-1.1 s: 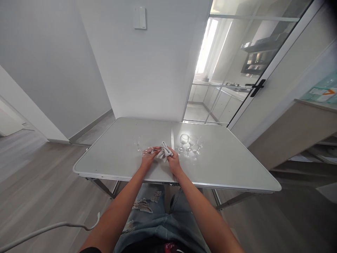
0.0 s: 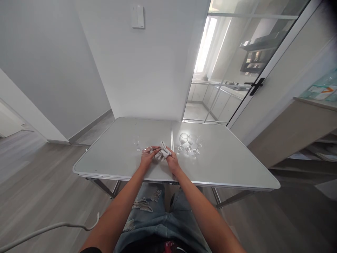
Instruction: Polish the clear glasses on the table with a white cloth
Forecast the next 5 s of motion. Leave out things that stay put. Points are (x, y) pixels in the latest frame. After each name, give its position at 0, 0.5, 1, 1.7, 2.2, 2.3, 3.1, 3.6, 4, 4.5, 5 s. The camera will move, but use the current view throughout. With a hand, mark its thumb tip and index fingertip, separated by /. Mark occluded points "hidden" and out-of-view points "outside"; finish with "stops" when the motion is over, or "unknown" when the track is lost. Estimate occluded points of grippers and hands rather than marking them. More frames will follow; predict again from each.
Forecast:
white cloth: (163, 152) (162, 152) (162, 152) (161, 154) (161, 153) (162, 152) (161, 157) (162, 156) (163, 151) (168, 153) (167, 163)
clear stemmed glass: (149, 151) (148, 150) (147, 150) (148, 151) (147, 150) (148, 151) (148, 151) (148, 151) (148, 151) (150, 146) (158, 143)
left hand: (158, 150)/(158, 147) (158, 149)/(158, 147) (157, 149)/(157, 146) (159, 150)/(158, 147) (158, 149)/(157, 147) (159, 149)/(158, 147) (158, 150)/(158, 148) (158, 149)/(158, 147) (160, 151)/(159, 148) (160, 150)/(160, 153) (161, 151)/(160, 155)
right hand: (164, 153)/(160, 148) (163, 154)/(160, 147) (163, 155)/(161, 146) (162, 155)/(159, 147) (165, 155)/(160, 149) (164, 154)/(160, 146) (165, 156)/(161, 157) (166, 156)/(162, 157) (165, 155)/(162, 152) (170, 154)/(167, 152) (168, 151)/(162, 152)

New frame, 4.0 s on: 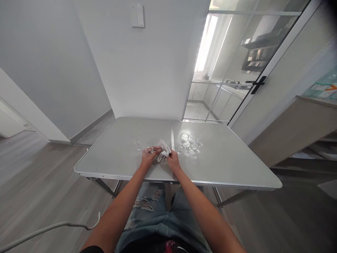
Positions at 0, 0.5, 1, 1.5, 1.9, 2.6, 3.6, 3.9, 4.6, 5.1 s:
white cloth: (164, 151) (169, 152) (168, 162) (167, 163) (168, 162) (186, 159) stops
clear stemmed glass: (149, 151) (151, 146) (159, 142) (164, 148) (170, 145) (188, 146) stops
clear stemmed glass: (138, 143) (138, 143) (138, 143) (138, 143) (138, 143) (138, 143) (138, 143) (138, 143) (139, 142) (156, 147)
left hand: (161, 150)/(160, 148) (161, 150)/(161, 152) (161, 151)/(160, 155) (166, 156)/(167, 156) (166, 155)/(167, 154) (162, 151)/(164, 156) (163, 151)/(164, 156) (152, 149)/(155, 153) (141, 145)/(138, 143) (154, 151)/(153, 146)
right hand: (166, 154)/(162, 152) (171, 154)/(167, 152) (168, 150)/(163, 151) (164, 154)/(163, 153) (167, 152)/(167, 151) (187, 149)/(187, 150) (187, 151)/(187, 150) (187, 151)/(187, 150) (187, 151)/(188, 151) (188, 153)/(191, 153)

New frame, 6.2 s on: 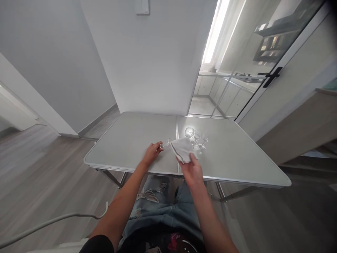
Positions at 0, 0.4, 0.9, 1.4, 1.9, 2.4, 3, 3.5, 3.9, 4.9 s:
white cloth: (182, 148) (188, 141) (174, 143) (173, 149) (173, 153) stops
clear stemmed glass: (167, 145) (170, 146) (169, 146) (169, 149) stops
left hand: (162, 149)/(163, 143) (164, 151)/(165, 145) (163, 150)/(165, 144) (162, 151)/(166, 146) (163, 154)/(167, 149) stops
right hand: (192, 152)/(189, 149) (186, 144)/(186, 143) (175, 146)/(174, 140) (176, 146)/(173, 141) (182, 158)/(184, 159) (180, 159)/(184, 158) (177, 153)/(180, 151) (181, 155)/(183, 161) (179, 154)/(182, 151) (181, 158)/(182, 161)

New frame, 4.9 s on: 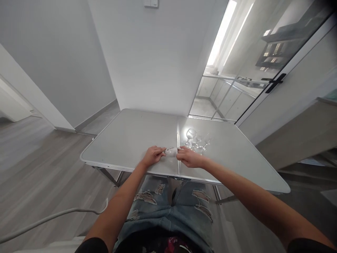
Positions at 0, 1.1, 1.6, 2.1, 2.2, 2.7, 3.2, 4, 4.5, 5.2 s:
white cloth: (172, 153) (168, 151) (174, 148) (173, 151) (172, 151) (173, 150) (177, 148) (169, 145) (165, 146) (165, 148)
clear stemmed glass: (169, 152) (166, 150) (168, 150) (168, 150) (168, 150) (169, 150) (169, 149) (166, 145) (165, 148) (165, 149)
left hand: (164, 154)/(167, 151) (162, 150)/(164, 147) (165, 153)/(168, 149) (163, 151)/(166, 147) (162, 150)/(166, 147) (163, 152)/(167, 148) (164, 151)/(165, 146) (162, 150)/(160, 155) stops
right hand: (182, 160)/(183, 163) (176, 158)/(177, 160) (183, 155)/(180, 160) (176, 152)/(181, 150) (176, 154)/(180, 153) (180, 156)/(180, 160) (185, 148)/(188, 146) (176, 139)/(170, 141) (164, 158)/(160, 155) (165, 151)/(164, 150)

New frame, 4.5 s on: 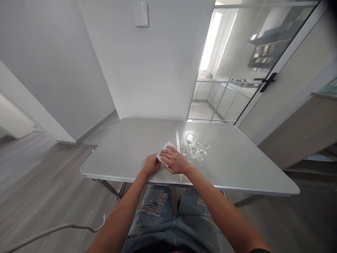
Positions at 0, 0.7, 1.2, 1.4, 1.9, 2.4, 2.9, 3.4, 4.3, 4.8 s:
white cloth: (165, 153) (165, 155) (166, 154) (166, 154) (163, 148) (169, 151) (164, 154) (156, 149) (165, 143) (160, 151)
clear stemmed glass: (165, 155) (165, 155) (164, 151) (164, 148) (165, 151) (166, 154) (162, 150) (163, 149) (164, 148) (158, 148)
left hand: (160, 160)/(161, 161) (163, 160)/(162, 160) (161, 155)/(159, 158) (159, 153)/(158, 157) (157, 157)/(158, 157) (165, 160)/(163, 160) (159, 154)/(158, 158) (157, 156)/(158, 157) (162, 157)/(161, 158) (156, 153)/(156, 156)
right hand: (164, 165)/(161, 163) (165, 157)/(164, 156) unknown

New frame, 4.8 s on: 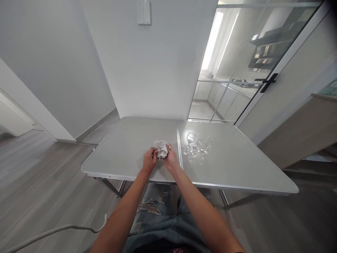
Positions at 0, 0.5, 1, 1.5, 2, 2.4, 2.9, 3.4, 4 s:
white cloth: (162, 150) (166, 151) (163, 153) (167, 158) (170, 156) (164, 158) (163, 158) (166, 162) (164, 161)
left hand: (157, 151)/(157, 155) (159, 152)/(160, 153) (159, 152)/(159, 157) (162, 153)/(156, 148) (164, 156)/(157, 142) (161, 154)/(155, 141) (160, 154)/(156, 143) (155, 151)/(156, 144) (155, 150)/(155, 144)
right hand: (167, 143)/(165, 145) (171, 145)/(169, 146) (163, 150)/(164, 150) (165, 154)/(165, 152) (169, 154)/(168, 154) (166, 156)/(164, 158) (163, 158)/(162, 155) (164, 155)/(162, 159) (163, 156)/(161, 158)

